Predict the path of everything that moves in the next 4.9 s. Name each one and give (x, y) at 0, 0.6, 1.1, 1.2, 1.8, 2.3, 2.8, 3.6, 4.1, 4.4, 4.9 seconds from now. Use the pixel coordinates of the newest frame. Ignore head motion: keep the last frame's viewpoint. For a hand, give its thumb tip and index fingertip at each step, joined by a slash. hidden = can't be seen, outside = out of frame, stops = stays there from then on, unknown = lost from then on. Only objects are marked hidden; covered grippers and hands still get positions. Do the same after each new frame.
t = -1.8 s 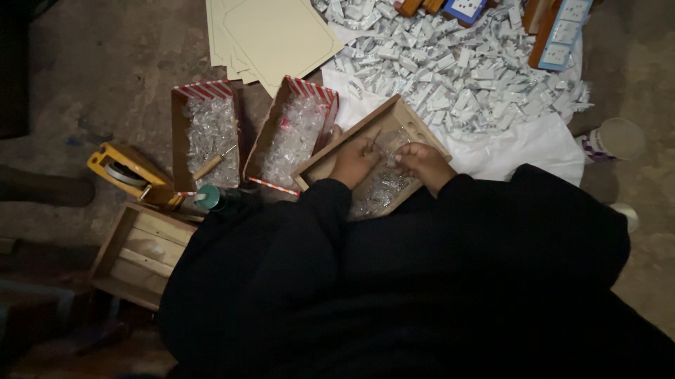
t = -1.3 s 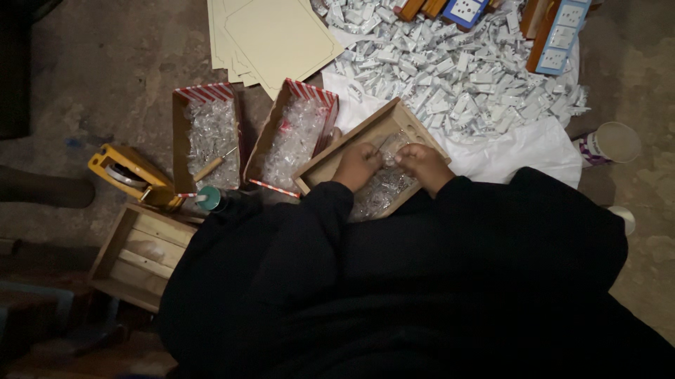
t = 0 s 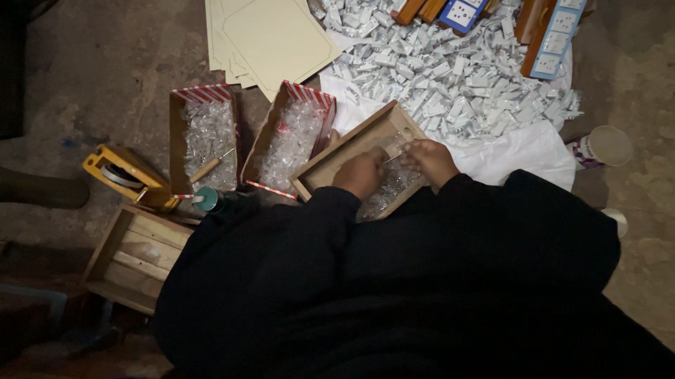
small clear plastic part: (404, 154) (401, 155) (397, 157) (396, 156) (391, 162) (390, 166) (389, 162) (385, 163) (385, 165) hidden hidden
left hand: (382, 167)/(383, 163) (382, 169)/(382, 165) (391, 165)/(385, 164) (389, 161)/(384, 157) (363, 154)/(364, 156) (385, 165)/(379, 166) (381, 163)/(374, 161) (381, 161)/(377, 163) (386, 167)/(384, 162) (361, 147)/(357, 142) (304, 140)/(300, 137)
right hand: (408, 146)/(404, 148) (404, 154)/(401, 154) (399, 161)/(397, 149) (396, 157)/(395, 144) (391, 170)/(395, 175) (388, 177)/(390, 172) (394, 166)/(393, 170) (395, 167)/(391, 165) (393, 167)/(393, 167) (393, 166)/(392, 157) (402, 158)/(401, 144)

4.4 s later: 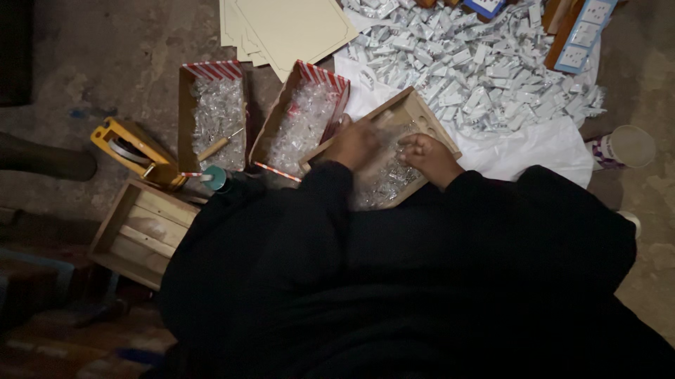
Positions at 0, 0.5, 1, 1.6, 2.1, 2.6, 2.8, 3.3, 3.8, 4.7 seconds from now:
thin metal screwdriver: hidden hidden hidden (385, 148) (388, 141) (390, 143) (387, 140) (409, 153) hidden hidden
small clear plastic part: hidden hidden hidden hidden (398, 151) (397, 155) (398, 155) (404, 161) (422, 143) (402, 148)
left hand: (371, 135)/(367, 130) (312, 125)/(308, 121) (372, 177)/(370, 179) (380, 160)/(379, 156) (391, 152)/(389, 153) (394, 160)/(387, 158) (390, 155)/(391, 156) (404, 162)/(397, 164) (394, 157)/(395, 149) (398, 158)/(393, 157)
right hand: (402, 157)/(402, 147) (412, 149)/(412, 135) (413, 147)/(411, 136) (404, 158)/(403, 151) (404, 156)/(402, 158) (407, 159)/(407, 162) (407, 159)/(408, 163) (405, 162)/(401, 162) (423, 140)/(418, 142) (403, 151)/(400, 151)

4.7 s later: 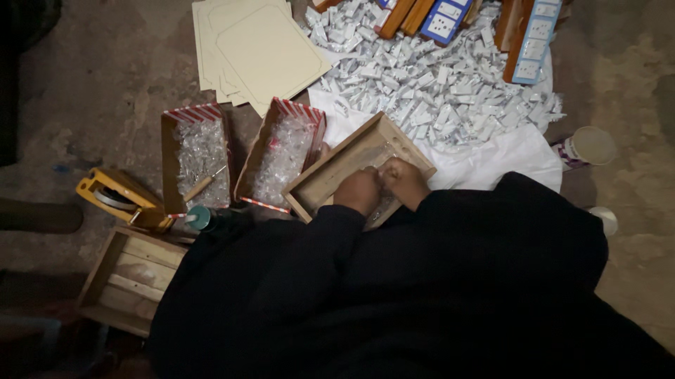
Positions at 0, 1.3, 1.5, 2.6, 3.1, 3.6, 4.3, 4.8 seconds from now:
left hand: (379, 181)/(375, 181) (373, 179)/(372, 182) (374, 177)/(374, 178) (364, 174)/(361, 173) (378, 180)/(377, 176) (270, 164)/(267, 157) (349, 203)/(346, 203) (372, 185)/(368, 182)
right hand: (384, 174)/(381, 174) (380, 188)/(383, 185) (382, 186)/(382, 184) (385, 180)/(391, 183) (387, 179)/(387, 182) (385, 179)/(385, 173) (394, 168)/(392, 161) (379, 184)/(379, 184)

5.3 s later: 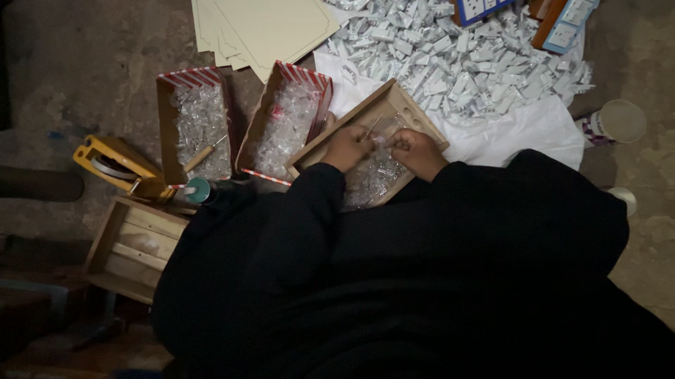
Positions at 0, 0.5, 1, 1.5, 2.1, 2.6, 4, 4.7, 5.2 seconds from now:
thin metal screwdriver: (370, 128) (370, 132) (381, 133) (384, 137) (393, 139) hidden (352, 119) (385, 141) hidden
small clear plastic part: (383, 144) (384, 144) (386, 145) (391, 143) (408, 129) (398, 132) (383, 150) (385, 149) (400, 146)
left hand: (373, 143)/(371, 147) (378, 141)/(378, 144) (380, 146)/(379, 152) (384, 145)/(379, 146) (387, 149)/(388, 145) (383, 156)/(386, 148) (357, 133)/(353, 127) (384, 151)/(377, 151) (357, 128)/(345, 129)
right hand: (392, 153)/(389, 150) (390, 146)/(390, 150) (393, 149)/(391, 151) (390, 150)/(387, 151) (410, 127)/(404, 131) (399, 134)/(400, 134) (380, 158)/(382, 161) (390, 154)/(386, 151) (400, 151)/(403, 153)

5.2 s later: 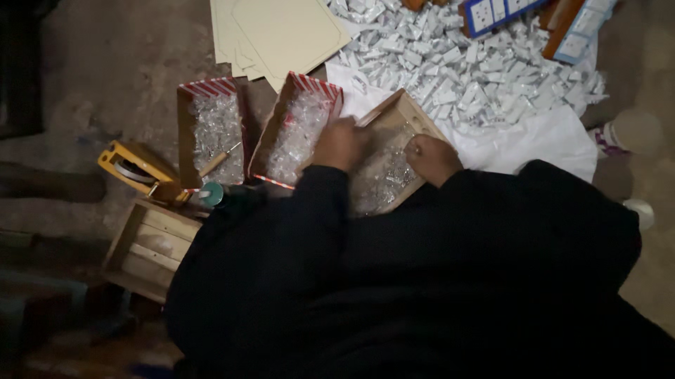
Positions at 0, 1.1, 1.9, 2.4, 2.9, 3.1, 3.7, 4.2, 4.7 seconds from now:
thin metal screwdriver: hidden (386, 133) (388, 134) (394, 138) (394, 140) (390, 144) (380, 152) (387, 135) (382, 135)
small clear plastic part: (409, 148) (392, 148) (393, 149) (396, 148) (393, 151) hidden hidden hidden hidden
left hand: (365, 131)/(354, 132) (386, 146)/(384, 144) (387, 148)/(382, 153) (394, 151)/(387, 155) (389, 152)/(384, 147) (322, 118)/(316, 114) (369, 150)/(367, 153) (385, 149)/(378, 150) (385, 149)/(380, 150)
right hand: (409, 154)/(412, 155) (398, 146)/(393, 143) (398, 146)/(392, 145) (402, 150)/(396, 152) (398, 161)/(399, 161) (394, 160)/(393, 154) (409, 140)/(406, 122) (392, 153)/(390, 151) (394, 151)/(395, 151)

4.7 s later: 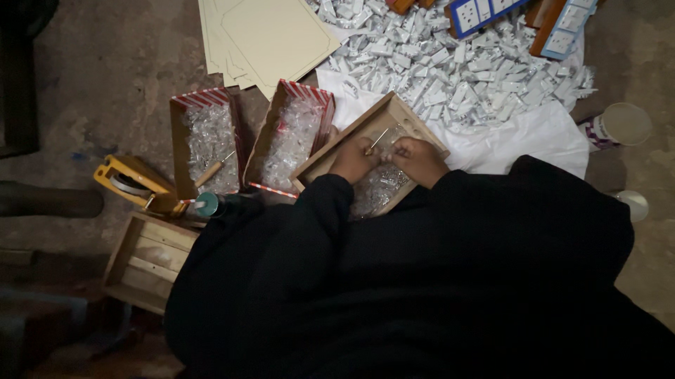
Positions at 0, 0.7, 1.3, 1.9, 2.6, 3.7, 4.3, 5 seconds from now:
small clear plastic part: (386, 155) (390, 153) (405, 139) (397, 147) (394, 149) (392, 159) (389, 150) (394, 150)
left hand: (379, 155)/(375, 156) (383, 155)/(378, 154) (384, 154)/(384, 149) (383, 161)/(386, 159) (380, 155)/(375, 153) (359, 143)/(350, 138) (381, 150)/(376, 146) (373, 155)/(372, 150)
right hand: (389, 157)/(390, 157) (394, 157)/(392, 157) (409, 137)/(403, 140) (401, 146)/(400, 148) (394, 156)/(397, 163) (389, 167)/(393, 169) (393, 151)/(394, 158) (394, 151)/(394, 153)

